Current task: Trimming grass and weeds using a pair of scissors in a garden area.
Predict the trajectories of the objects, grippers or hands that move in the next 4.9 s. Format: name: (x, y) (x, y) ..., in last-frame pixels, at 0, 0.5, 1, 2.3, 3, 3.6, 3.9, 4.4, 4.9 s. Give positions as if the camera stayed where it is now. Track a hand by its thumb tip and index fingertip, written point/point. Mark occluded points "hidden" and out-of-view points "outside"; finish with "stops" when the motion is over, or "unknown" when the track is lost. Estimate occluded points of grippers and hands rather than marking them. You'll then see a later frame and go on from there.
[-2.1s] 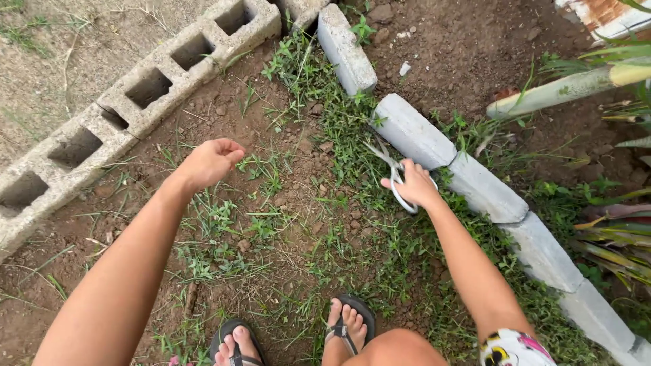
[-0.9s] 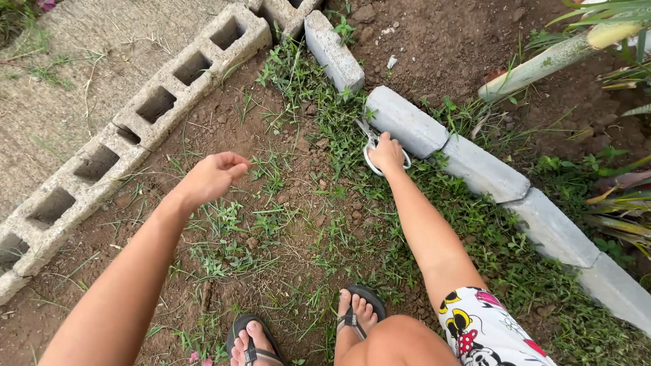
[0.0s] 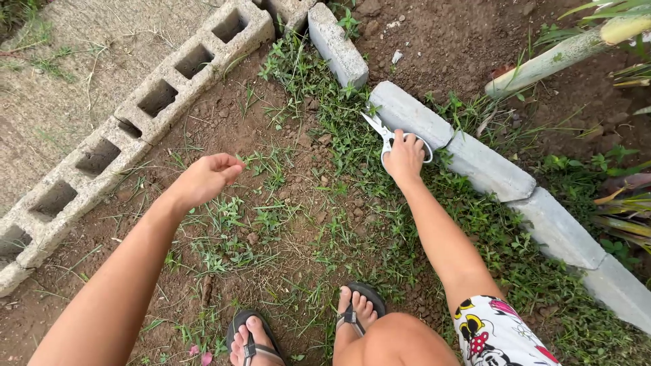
white-handled scissors: (389, 137) (376, 156) (363, 138) (371, 33) (388, 20) (311, 85) (322, 85) (301, 95) (334, 204)
left hand: (239, 170)/(241, 170) (238, 169)/(237, 168) (237, 164)/(238, 164) (173, 213)/(182, 217) (173, 213)/(184, 217) (216, 193)/(227, 196) (232, 187)/(242, 190) (241, 168)/(253, 170) (281, 156)/(287, 159)
right hand: (389, 155)/(398, 135) (368, 174)/(382, 152) (355, 155)/(371, 140) (358, 49)/(381, 29) (371, 28)/(388, 21) (298, 103)/(323, 82) (311, 95)/(325, 92) (301, 109)/(309, 95) (329, 225)/(341, 193)

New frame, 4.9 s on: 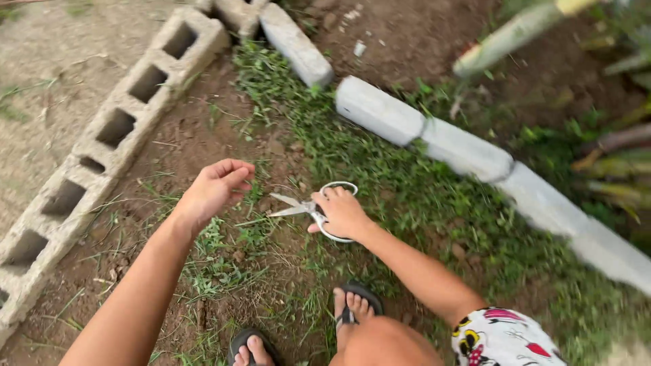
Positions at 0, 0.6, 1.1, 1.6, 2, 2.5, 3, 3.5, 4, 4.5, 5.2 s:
white-handled scissors: (310, 208) (474, 146) (444, 120) (434, 123) (504, 185) (574, 182) (546, 162) (534, 139) (533, 138) (523, 122) (492, 112)
left hand: (246, 170)/(254, 171) (292, 165)/(300, 167) (250, 171)/(258, 171) (272, 163)/(280, 163) (263, 163)/(271, 164) (269, 155)/(277, 157) (283, 153)/(290, 155) (272, 158)/(279, 160) (261, 159)/(268, 160) (263, 156)/(271, 158) (252, 160)/(260, 161)
right hand: (308, 230)/(316, 196) (451, 160)/(485, 140) (427, 136)/(449, 126) (420, 140)/(441, 124) (486, 191)/(506, 164) (589, 195)/(579, 179) (557, 172)/(551, 168) (510, 147)/(540, 139) (513, 152)/(533, 134) (507, 138)/(517, 127) (492, 134)/(498, 107)

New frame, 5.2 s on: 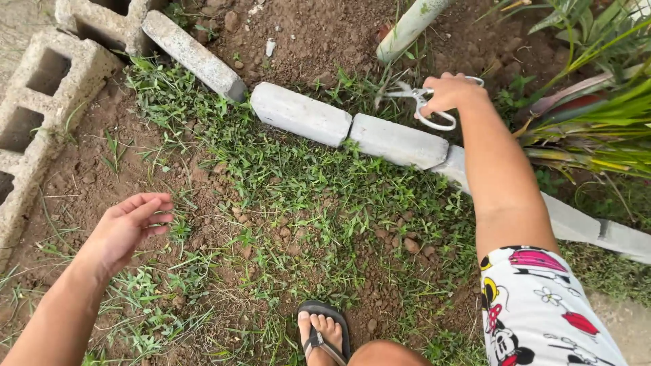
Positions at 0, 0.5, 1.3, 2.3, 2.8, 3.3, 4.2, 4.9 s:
white-handled scissors: (420, 96) (442, 111) (440, 106) (367, 88) (386, 242) (455, 216) (384, 188) (387, 201)
left hand: (157, 200)/(170, 197) (162, 199)/(175, 198) (157, 195)/(170, 193) (168, 193)/(180, 191) (183, 188)/(194, 187) (160, 209)/(173, 206) (163, 223)/(175, 221) (157, 233)/(171, 230)
right hand: (423, 119)/(426, 89) (434, 135)/(443, 105) (442, 134)/(440, 97) (362, 112)/(366, 76) (380, 252)/(386, 234) (436, 235)/(459, 216) (369, 216)/(390, 182) (370, 228)/(384, 200)

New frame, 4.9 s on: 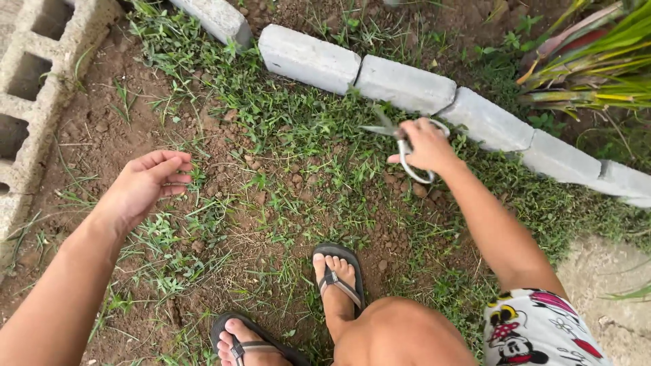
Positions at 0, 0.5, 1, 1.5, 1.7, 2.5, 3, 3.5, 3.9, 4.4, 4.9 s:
white-handled scissors: (400, 135) (385, 125) (364, 137) (352, 130) (336, 123) (293, 119) (290, 114) (281, 112) (248, 112) (301, 109) (243, 82)
left hand: (177, 159)/(189, 158) (208, 148)/(219, 149) (200, 151)/(211, 153) (186, 158)/(197, 159) (187, 160)/(198, 161) (168, 167)/(180, 168) (166, 168)/(178, 169) (157, 172)/(169, 172) (146, 177)/(159, 177) (172, 165)/(184, 165) (142, 195)/(156, 194)
right hand: (383, 163)/(396, 136) (382, 131)/(393, 126) (353, 168)/(372, 138) (340, 157)/(355, 128) (327, 148)/(349, 118) (280, 148)/(302, 112) (278, 145)/(297, 105) (268, 135)/(289, 116) (239, 144)/(258, 98) (295, 135)/(305, 101) (234, 107)/(257, 77)

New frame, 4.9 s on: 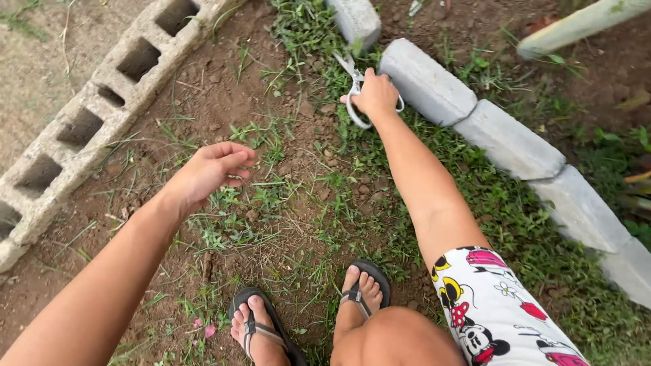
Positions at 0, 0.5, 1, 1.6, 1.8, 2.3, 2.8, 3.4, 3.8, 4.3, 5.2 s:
white-handled scissors: (357, 80) (407, 164) (370, 146) (367, 191) (376, 188) (374, 210) (337, 202) (350, 195) (308, 194) (297, 210) (381, 213)
left hand: (244, 154)/(253, 157) (261, 139)/(268, 142) (295, 143)/(302, 147) (299, 144)/(305, 148) (296, 148)/(303, 152) (291, 152)/(296, 155) (278, 157)/(284, 160) (264, 159)/(270, 162) (256, 165)/(263, 167) (246, 164)/(254, 166) (253, 150)/(261, 152)
right hand: (339, 101)/(370, 81) (413, 188)/(408, 159) (370, 167)/(381, 147) (365, 218)/(380, 186) (365, 206)/(382, 193) (374, 224)/(382, 199) (349, 221)/(346, 193) (347, 220)/(351, 188) (305, 212)/(314, 192) (303, 221)/(300, 199) (389, 239)/(377, 200)

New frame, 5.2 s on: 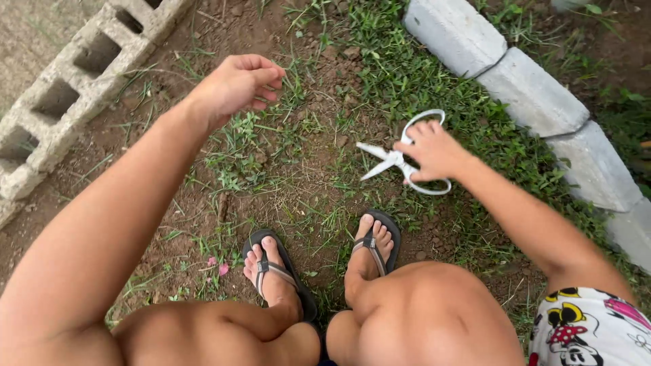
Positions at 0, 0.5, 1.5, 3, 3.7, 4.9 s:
white-handled scissors: (396, 159) (416, 158) (510, 240) (459, 227) (453, 249) (447, 222)
left hand: (277, 72)/(284, 77) (368, 68)/(372, 75) (515, 116)/(515, 118) (454, 82)/(451, 83) (453, 83)/(452, 85) (454, 117)/(453, 115)
right hand: (401, 184)/(392, 145) (395, 172)/(414, 156) (499, 249)/(517, 243) (435, 236)/(458, 223) (427, 273)/(461, 243) (451, 230)/(455, 230)

